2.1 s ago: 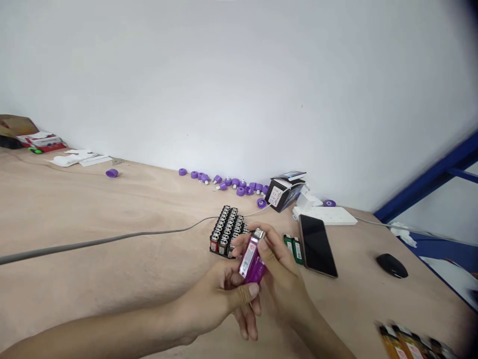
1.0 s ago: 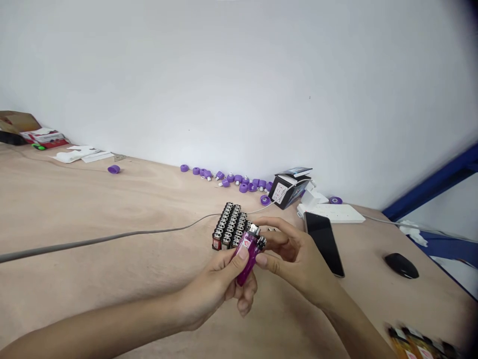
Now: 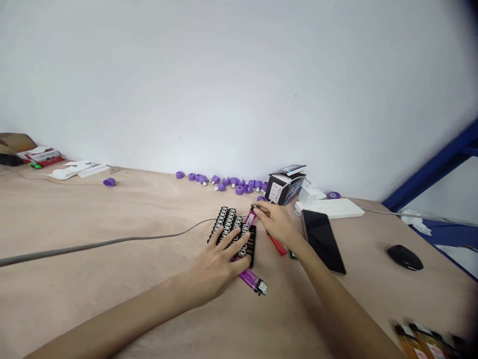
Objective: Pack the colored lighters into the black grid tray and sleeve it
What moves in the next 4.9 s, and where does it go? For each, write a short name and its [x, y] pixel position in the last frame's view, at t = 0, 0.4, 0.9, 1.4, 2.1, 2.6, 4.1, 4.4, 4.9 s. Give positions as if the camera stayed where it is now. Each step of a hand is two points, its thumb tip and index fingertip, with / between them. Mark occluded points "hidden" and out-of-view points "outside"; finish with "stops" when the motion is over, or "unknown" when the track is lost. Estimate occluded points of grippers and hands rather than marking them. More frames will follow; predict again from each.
purple lighter: [252, 280] [252, 281] [252, 281] [251, 266] [236, 250] [261, 210] [251, 220] hidden hidden
left hand: [238, 265]/[249, 260] [237, 267]/[248, 261] [238, 266]/[248, 260] [240, 266]/[250, 261] [245, 257]/[239, 294] [239, 254]/[244, 225] [238, 256]/[245, 229] [237, 255]/[244, 230] [234, 254]/[244, 228]
right hand: [256, 208]/[248, 206] [251, 214]/[243, 213] [250, 223]/[238, 221] [259, 220]/[246, 210] [239, 244]/[229, 235] [267, 200]/[265, 198] [253, 218]/[246, 219] [252, 221]/[236, 215] [258, 224]/[243, 210]

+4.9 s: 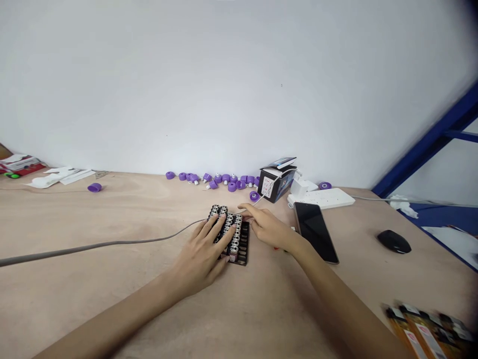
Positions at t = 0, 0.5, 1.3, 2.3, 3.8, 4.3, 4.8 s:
left hand: [227, 253]/[236, 226] [231, 253]/[231, 223] outside unknown
right hand: [251, 220]/[234, 208] [283, 203]/[268, 190] [289, 295]/[291, 305] [270, 255]/[267, 237] [253, 236]/[249, 214] [245, 243]/[241, 214] [245, 243]/[241, 211]

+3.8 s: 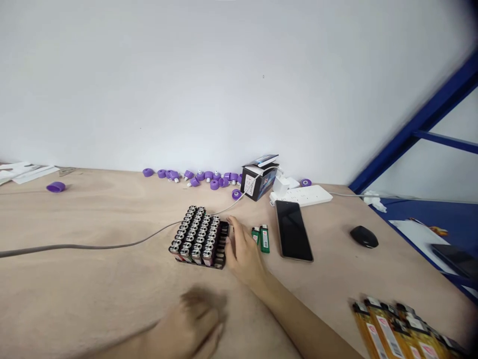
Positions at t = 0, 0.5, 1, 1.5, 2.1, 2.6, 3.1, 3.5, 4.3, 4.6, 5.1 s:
handful of yellow lighters: [415, 334] [415, 334] [415, 334] [415, 334] [415, 334] [434, 358] [351, 309] [340, 305] [322, 296] [214, 303] [210, 311]
pile of yellow lighters: [392, 331] [392, 331] [392, 331] [392, 331] [392, 331] [398, 343] [333, 321] [316, 314] [323, 328] stops
left hand: [222, 324]/[216, 333] [206, 268]/[197, 283] [206, 265]/[197, 278] [205, 264]/[195, 278] [211, 288]/[203, 301] [212, 292]/[204, 304] [212, 291]/[206, 301] [213, 291]/[208, 301] [223, 316]/[221, 306] [202, 315]/[240, 311] [216, 347]/[232, 325]
right hand: [231, 239]/[226, 216] [222, 246]/[220, 215] [223, 245]/[219, 212] [225, 245]/[223, 209] [278, 278]/[271, 253] [429, 344]/[441, 322] [331, 307]/[336, 282] [336, 300]/[331, 283] [297, 289]/[298, 264] [198, 295]/[200, 281] [216, 299]/[202, 273]

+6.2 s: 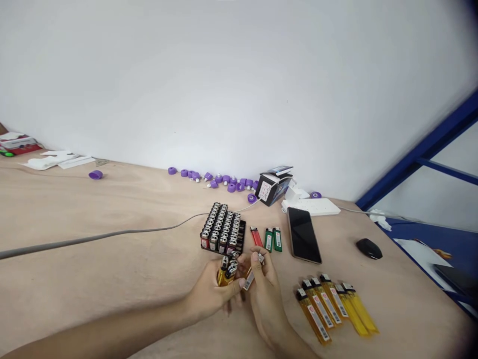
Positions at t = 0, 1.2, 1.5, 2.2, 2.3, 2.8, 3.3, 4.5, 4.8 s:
yellow lighter: [253, 271] [244, 261] [257, 239] [241, 247] stops
yellow lighter: hidden hidden hidden hidden hidden hidden [243, 273] [260, 242] [258, 234]
handful of yellow lighters: [227, 271] [222, 269] [231, 286] [235, 297] [231, 279] [229, 274] [226, 270] [237, 275] [239, 282]
left hand: [255, 280]/[241, 281] [245, 271]/[237, 278] [238, 297]/[237, 292] [248, 318]/[234, 304] [252, 301]/[236, 291] [246, 289]/[242, 296] [244, 274]/[243, 274] [215, 272]/[237, 256] [221, 273]/[233, 273]
right hand: [254, 250]/[251, 250] [240, 253]/[240, 239] [252, 237]/[252, 233] [239, 249]/[236, 241] [241, 250]/[237, 242] [234, 270]/[243, 275] [238, 259]/[243, 267] [259, 233]/[255, 228] [260, 230]/[255, 222]

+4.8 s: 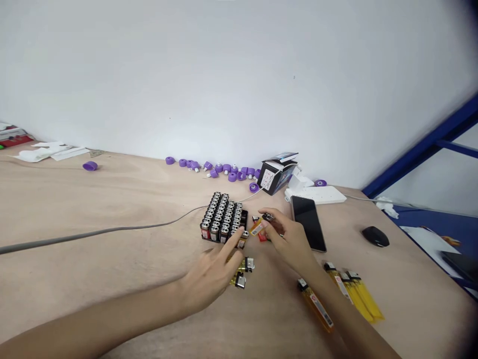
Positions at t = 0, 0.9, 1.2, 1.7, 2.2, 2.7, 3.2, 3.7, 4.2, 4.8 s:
yellow lighter: [261, 224] [244, 228] stops
yellow lighter: hidden hidden hidden [247, 277] [250, 264] [248, 265] [243, 261] [248, 268] [243, 263] [250, 223]
handful of yellow lighters: [241, 272] [243, 281] [243, 281] [234, 286] [229, 267] [232, 275] [225, 269] [227, 271] [229, 277] [234, 274]
left hand: [222, 264]/[234, 264] [224, 266]/[231, 274] [222, 268]/[231, 274] [261, 298]/[256, 317] [255, 280]/[258, 275] [255, 284]/[255, 296] [245, 272]/[249, 280] [246, 276]/[257, 290] [249, 275]/[248, 272] [233, 252]/[252, 246]
right hand: [263, 220]/[257, 212] [251, 234]/[240, 215] [252, 238]/[240, 214] [250, 270]/[246, 272] [249, 252]/[245, 262] [248, 249]/[246, 263] [249, 250]/[248, 264] [247, 254]/[250, 259] [246, 254]/[244, 258] [254, 215]/[250, 215]

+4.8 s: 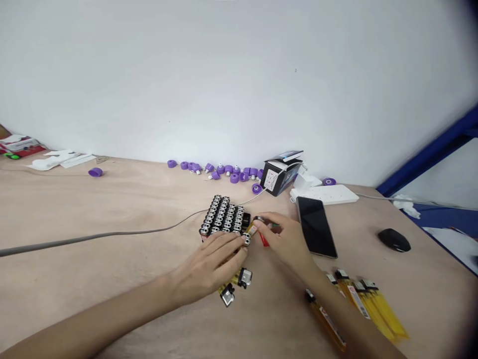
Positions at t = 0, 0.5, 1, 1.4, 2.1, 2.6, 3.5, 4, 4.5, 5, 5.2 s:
yellow lighter: hidden hidden hidden hidden [251, 282] [253, 272] [263, 277] [280, 259] [270, 219] [262, 232] [262, 232]
handful of yellow lighters: [234, 285] [237, 278] [237, 278] [234, 287] [226, 294] [223, 290] [239, 289] [255, 269] [254, 224] [250, 228] [248, 227]
left hand: [234, 261]/[254, 254] [234, 258]/[254, 250] [236, 258]/[249, 248] [232, 266]/[254, 252] [254, 292]/[259, 295] [248, 279]/[251, 296] [253, 305]/[250, 303] [253, 293]/[256, 303] [241, 280]/[251, 244] [242, 274]/[250, 244] [243, 273]/[250, 245]
right hand: [257, 220]/[253, 219] [251, 226]/[245, 223] [254, 234]/[239, 224] [258, 235]/[247, 226] [248, 273]/[247, 283] [263, 262]/[251, 265] [242, 272]/[244, 273] [259, 250]/[261, 255] [256, 216]/[261, 227] [255, 231]/[244, 232] [258, 232]/[243, 229]

